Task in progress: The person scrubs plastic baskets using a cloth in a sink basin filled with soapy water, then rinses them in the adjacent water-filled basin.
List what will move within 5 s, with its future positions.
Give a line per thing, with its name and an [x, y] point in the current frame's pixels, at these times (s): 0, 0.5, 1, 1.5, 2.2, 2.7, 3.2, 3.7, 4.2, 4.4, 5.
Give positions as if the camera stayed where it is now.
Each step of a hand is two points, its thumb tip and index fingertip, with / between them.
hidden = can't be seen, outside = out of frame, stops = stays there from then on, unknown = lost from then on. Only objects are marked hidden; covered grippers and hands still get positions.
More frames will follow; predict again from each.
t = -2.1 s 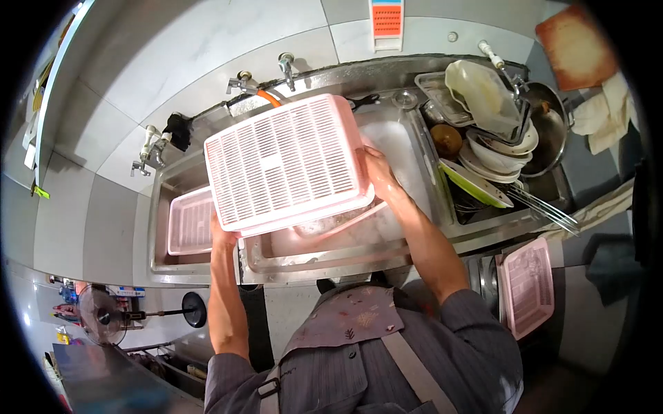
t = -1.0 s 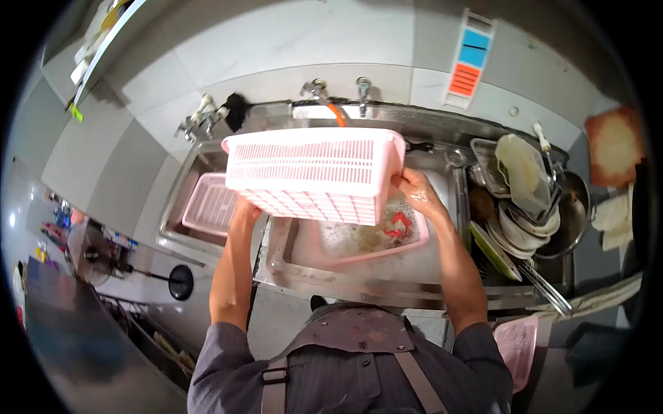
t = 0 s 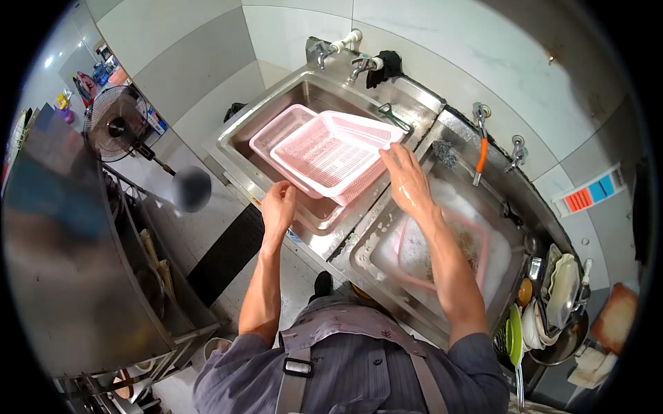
pink slotted plastic basket: [442, 248] [442, 248] [444, 251] [446, 254] [433, 267] [436, 268] [441, 267] [450, 273] [450, 264] [450, 261] [450, 248]
red and grey striped cloth: [463, 272] [463, 272] [426, 264] hidden hidden hidden [427, 223] [410, 279] [443, 236] [431, 233] [456, 270]
left hand: [291, 187]/[286, 181] [353, 198]/[355, 176] [412, 238]/[408, 216] [400, 242]/[400, 231] [411, 246]/[416, 235] [414, 249]/[420, 235] [419, 261]/[416, 239] [428, 248]/[426, 238] [426, 246]/[427, 242] [431, 231]/[431, 232] [439, 227]/[437, 225]
right hand: [396, 170]/[386, 151] [431, 234]/[436, 217] [430, 273]/[431, 265] [441, 242]/[442, 238] [477, 260]/[488, 251] [452, 253]/[462, 256] [432, 224]/[430, 214] [413, 291]/[409, 284] [453, 230]/[453, 232] [431, 229]/[429, 227] [459, 269]/[465, 263]

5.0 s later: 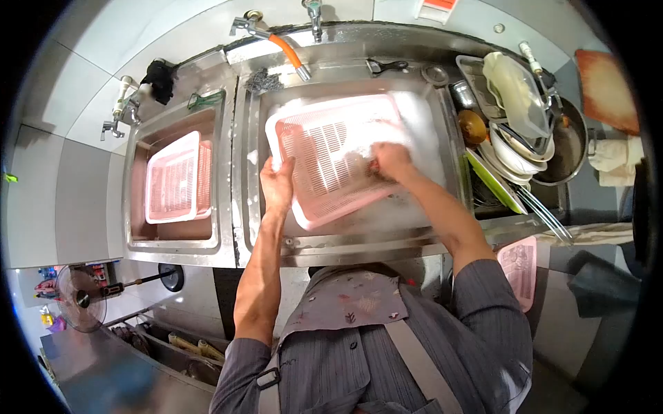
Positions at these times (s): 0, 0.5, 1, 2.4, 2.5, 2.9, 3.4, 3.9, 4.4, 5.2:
pink slotted plastic basket: [337, 157] [340, 155] [337, 156] [323, 159] [325, 159] [333, 151] [329, 150] [343, 138] [319, 130] [338, 138]
red and grey striped cloth: [375, 164] [347, 178] [350, 175] [353, 161] [354, 162] [297, 186] [364, 167] [312, 194] [390, 181] [393, 170]
left hand: [291, 158]/[291, 156] [294, 162]/[294, 157] [294, 166]/[294, 165] [280, 169]/[283, 165] [282, 167]/[284, 163] [290, 166]/[293, 165] [283, 169]/[284, 169] [296, 157]/[293, 163] [259, 158]/[257, 163] [245, 171]/[248, 158]
right hand: [377, 160]/[378, 150] [317, 182]/[306, 172] [315, 176]/[315, 166] [353, 147]/[346, 132] [350, 155]/[352, 138] [294, 189]/[295, 181] [372, 161]/[374, 155] [314, 195]/[318, 186] [397, 168]/[400, 159] [402, 130]/[400, 116]

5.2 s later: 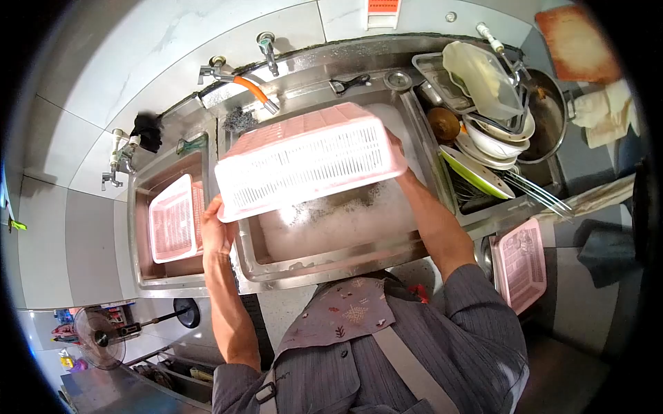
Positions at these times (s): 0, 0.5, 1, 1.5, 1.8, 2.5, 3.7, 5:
pink slotted plastic basket: [309, 162] [309, 184] [303, 168] [310, 173] [306, 175] [310, 180] [312, 185] [298, 172]
red and grey striped cloth: [375, 182] [376, 176] [374, 171] [324, 204] [381, 179] [321, 175] [358, 162] [372, 145]
left hand: [229, 206]/[231, 194] [249, 205]/[246, 196] [259, 194]/[261, 190] [265, 197]/[269, 196] [263, 200]/[267, 199] [267, 206]/[274, 206] [263, 210]/[271, 213] [250, 207]/[258, 212]
right hand: [371, 142]/[367, 129] [385, 177]/[380, 169] [346, 180]/[348, 175] [322, 224]/[323, 221] [379, 194]/[382, 191] [297, 201]/[288, 188] [303, 167]/[297, 150] [378, 115]/[381, 121]

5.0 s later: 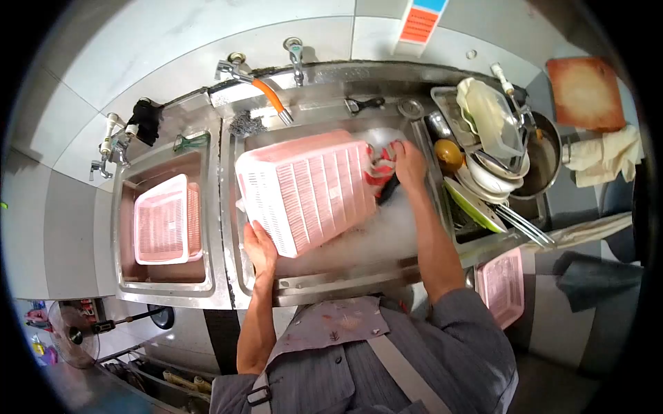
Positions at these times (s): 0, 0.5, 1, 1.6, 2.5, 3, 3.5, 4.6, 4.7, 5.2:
pink slotted plastic basket: [308, 189] [310, 196] [315, 195] [311, 192] [325, 178] [317, 191] [330, 203] [334, 190] [332, 195] [332, 201]
red and grey striped cloth: [380, 169] [357, 162] [371, 180] [376, 169] [336, 185] [390, 200] [407, 207] hidden hidden hidden
left hand: [255, 221]/[261, 225] [257, 222]/[263, 227] [258, 220]/[263, 225] [264, 212]/[270, 216] [274, 189]/[290, 181] [252, 191]/[264, 188] [282, 219]/[281, 225] [283, 214]/[277, 218] [280, 216]/[278, 220] [281, 225]/[280, 226]
right hand: [395, 143]/[396, 149] [284, 153]/[287, 157] [364, 140]/[357, 149] [380, 148]/[377, 155] [308, 247]/[306, 243] [394, 207]/[400, 208] [377, 190]/[381, 195] [390, 184]/[391, 185] [387, 190]/[388, 192] [385, 192]/[386, 198]

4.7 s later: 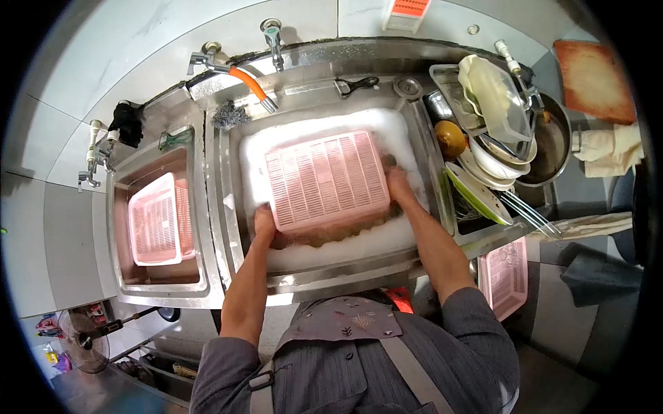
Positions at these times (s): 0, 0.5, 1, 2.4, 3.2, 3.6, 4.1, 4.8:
pink slotted plastic basket: [326, 182] [326, 188] [339, 163] [313, 196] [332, 179] [330, 194] stops
left hand: [274, 206]/[273, 210] [275, 215]/[274, 216] [283, 199]/[285, 198] [270, 213]/[255, 203] [279, 199]/[282, 193] [285, 201]/[270, 191] [273, 204]/[267, 198] [276, 205]/[265, 200]
right hand: [385, 175]/[386, 177] [382, 178]/[384, 184] [403, 136]/[398, 138] [353, 173]/[363, 165] [392, 140]/[391, 129] [389, 182]/[392, 158] [387, 169]/[384, 147] [384, 176]/[389, 162]

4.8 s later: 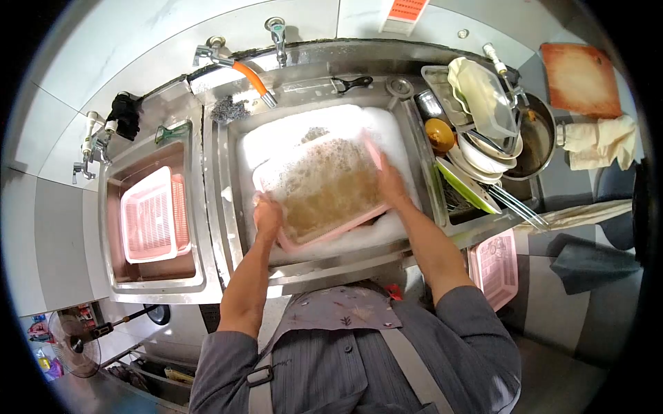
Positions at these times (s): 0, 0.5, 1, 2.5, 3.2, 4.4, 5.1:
pink slotted plastic basket: [323, 189] [340, 184] [358, 143] [300, 188] [281, 183] [311, 187] [309, 174]
red and grey striped cloth: hidden hidden hidden hidden hidden [393, 212] [364, 167]
left hand: [271, 199]/[261, 195] [303, 216]/[302, 216] [352, 193]/[358, 186] [233, 213]/[226, 200] [234, 166]/[225, 151] [294, 179]/[294, 151] [278, 170]/[276, 152]
right hand: [377, 171]/[381, 158] [385, 120]/[386, 118] [350, 76]/[348, 68] [372, 153]/[371, 146] [345, 190]/[343, 193] [355, 128]/[345, 129] [343, 172]/[343, 176]

